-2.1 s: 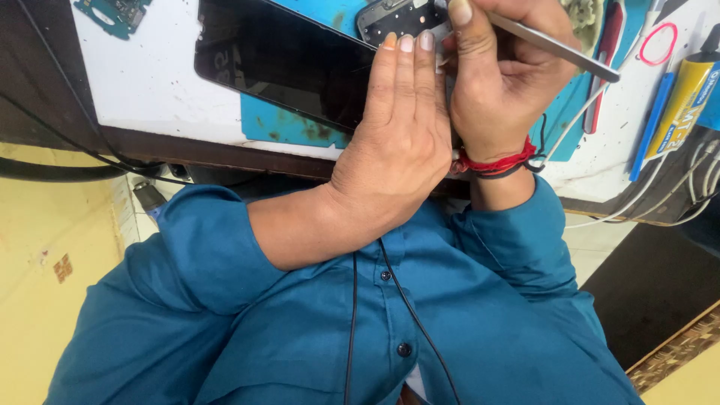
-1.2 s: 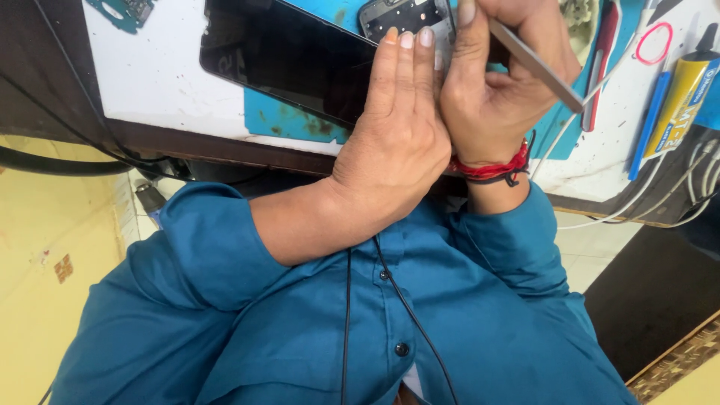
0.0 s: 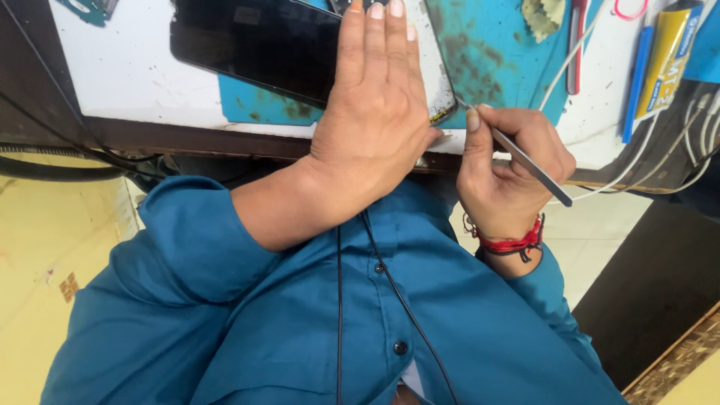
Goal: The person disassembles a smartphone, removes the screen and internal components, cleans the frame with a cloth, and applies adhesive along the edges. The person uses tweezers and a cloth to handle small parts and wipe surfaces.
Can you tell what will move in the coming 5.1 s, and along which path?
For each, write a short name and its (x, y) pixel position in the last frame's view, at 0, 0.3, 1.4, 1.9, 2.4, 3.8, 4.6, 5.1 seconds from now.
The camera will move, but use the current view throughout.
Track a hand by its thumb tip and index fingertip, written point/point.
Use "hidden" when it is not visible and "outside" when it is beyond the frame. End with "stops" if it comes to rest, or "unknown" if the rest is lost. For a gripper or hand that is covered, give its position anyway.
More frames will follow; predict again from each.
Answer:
metal tweezers: (515, 153) (592, 138) (638, 77) stops
crumpled yellowish cloth: (543, 16) (543, 16) (472, 101) hidden hidden (535, 69) (513, 16) (513, 16)
phone screen panel with orange flex cable: (270, 47) (270, 47) (270, 47) (270, 47) (270, 47) (270, 47) (273, 72) (306, 36)
smartphone body frame: (407, 51) (407, 51) (407, 51) (407, 51) (407, 51) (407, 51) (394, 48) (462, 9)
left hand: (433, 122)/(406, 17) (436, 130)/(403, 25) (437, 128)/(402, 31) (433, 131)/(407, 30) (439, 137)/(415, 32) (430, 136)/(418, 33) (290, 93)/(285, 47) (261, 93)/(275, 79)
right hand: (473, 107)/(485, 120) (533, 131)/(532, 137) (458, 107)/(472, 104) outside/(445, 0) (434, 22)/(461, 29) (566, 98)/(577, 53) (387, 107)/(450, 7) (484, 16)/(508, 18)

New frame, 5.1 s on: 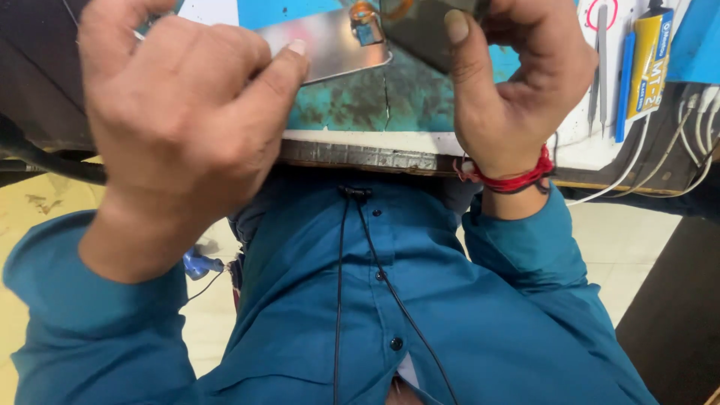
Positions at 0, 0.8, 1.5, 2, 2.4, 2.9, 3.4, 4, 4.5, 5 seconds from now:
metal tweezers: (600, 70) (600, 70) (599, 52) (600, 62) (606, 90) (507, 105) (473, 97) (468, 100) (461, 76) (454, 57)
phone screen panel with orange flex cable: (298, 54) (321, 27) (281, 39) (253, 55) stops
smartphone body frame: (433, 23) (398, 55) (389, 55) (389, 47) (390, 48) (383, 38) (377, 42) stops
left hand: (261, 99)/(271, 87) (260, 47)/(281, 35) (290, 118)/(300, 71) (400, 97)/outside (402, 90)/(398, 4) (409, 87)/(420, 50) (406, 85)/(419, 47) (406, 83)/(418, 47) (402, 85)/(416, 46) (406, 87)/(415, 57)
right hand: (443, 22)/(464, 21) (433, 72)/(428, 43) (584, 80)/(592, 68) (597, 92)/(611, 73) (562, 91)/(586, 87) (473, 99)/(490, 78) (453, 89)/(462, 70) (453, 95)/(457, 84) (444, 67)/(451, 51) (444, 47)/(447, 29)

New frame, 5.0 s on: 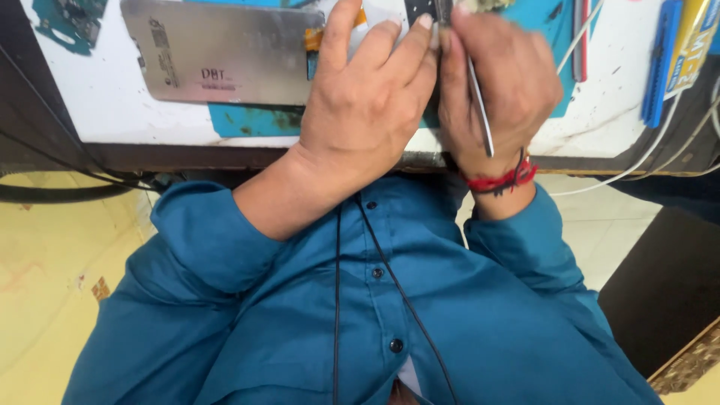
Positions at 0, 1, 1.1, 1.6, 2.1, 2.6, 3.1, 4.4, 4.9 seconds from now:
metal tweezers: (470, 73) (496, 60) (504, 53) (518, 33) (493, 51) (494, 48) (503, 45) hidden hidden
smartphone body frame: (374, 28) (370, 28) (371, 29) (372, 28) (370, 28) (368, 28) (373, 28) (358, 27) (357, 29)
left hand: (408, 86)/(420, 48) (401, 87)/(421, 39) (402, 86)/(422, 38) (407, 82)/(420, 39) (405, 86)/(416, 54) (407, 82)/(415, 49) (407, 87)/(417, 54) (403, 80)/(412, 34) (404, 79)/(412, 33)
right hand: (456, 39)/(460, 19) (451, 10)/outside (460, 3)/outside outside (434, 1)/outside outside outside outside outside

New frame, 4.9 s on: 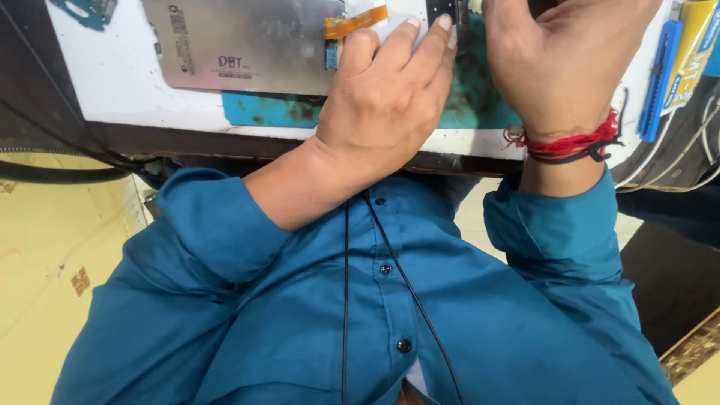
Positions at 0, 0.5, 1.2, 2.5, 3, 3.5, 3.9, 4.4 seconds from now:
metal tweezers: hidden hidden (490, 81) (588, 13) (565, 48) (542, 84) (519, 100) (529, 106)
left hand: (426, 78)/(438, 34) (424, 78)/(438, 34) (422, 75)/(436, 12) (431, 79)/(437, 31) (427, 75)/(433, 24) (425, 75)/(433, 18) stops

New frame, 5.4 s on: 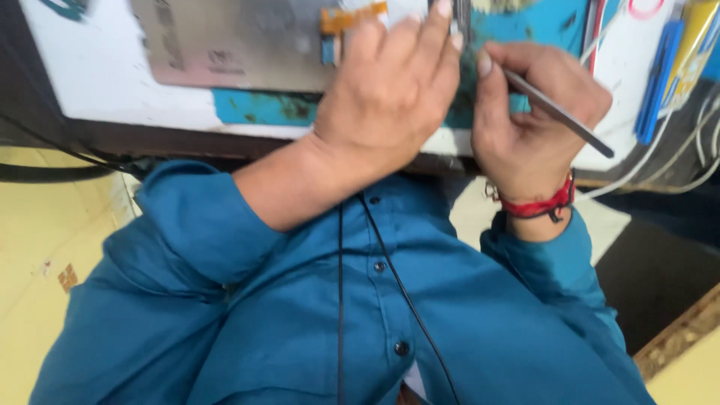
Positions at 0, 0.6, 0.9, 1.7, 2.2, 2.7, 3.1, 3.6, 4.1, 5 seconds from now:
metal tweezers: (542, 101) (547, 83) (594, 49) (562, 47) (565, 95) outside (709, 64) (688, 75) stops
smartphone body frame: (391, 23) (393, 22) (396, 21) (391, 33) (394, 23) (380, 16) (392, 13) (380, 14) (374, 32) (380, 32)
red and white toothbrush: (593, 36) (593, 36) (593, 36) (593, 36) (593, 36) (593, 36) (631, 38) (668, 100) (579, 100) (591, 42)
left hand: (435, 72)/(446, 24) (435, 76)/(441, 31) (431, 78)/(444, 31) (426, 80)/(444, 40) (430, 79)/(448, 30) (434, 89)/(452, 51) (449, 96)/(444, 71) (426, 77)/outside (410, 94)/outside (411, 92)/(431, 30)
right hand: (491, 53)/(494, 48) (493, 48)/(496, 42) (497, 42)/(501, 45) (486, 43)/(488, 48) (495, 54)/(501, 48) (631, 60)/(605, 93) (614, 58)/(629, 33) (641, 125)/(642, 113) (536, 114)/(542, 90) (553, 81)/(529, 53)

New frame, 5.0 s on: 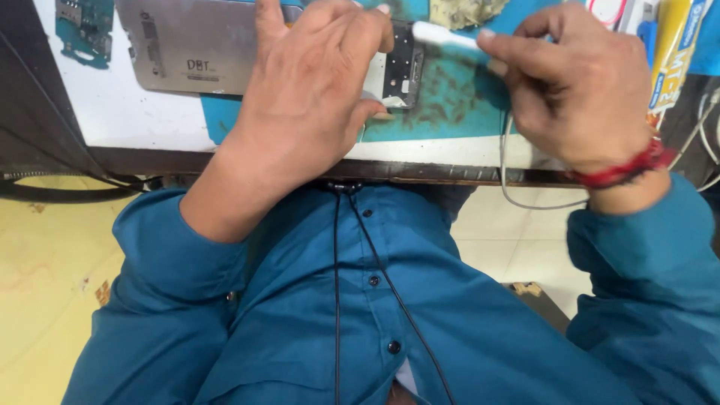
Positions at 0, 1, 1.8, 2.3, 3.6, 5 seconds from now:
crumpled yellowish cloth: (466, 11) (466, 11) (466, 11) (466, 11) outside (416, 150)
red and white toothbrush: (501, 47) (492, 100) (589, 121) (711, 10) stops
left hand: (374, 109)/(373, 55) (373, 105)/(372, 51) (376, 120)/(373, 36) (359, 195)/(309, 188) (364, 208)/(350, 200) (400, 142)/(387, 68)
right hand: (504, 84)/(474, 62) (491, 101)/(481, 85) (572, 125)/(568, 112) (528, 36)/(540, 43) outside (437, 130)/(439, 124)

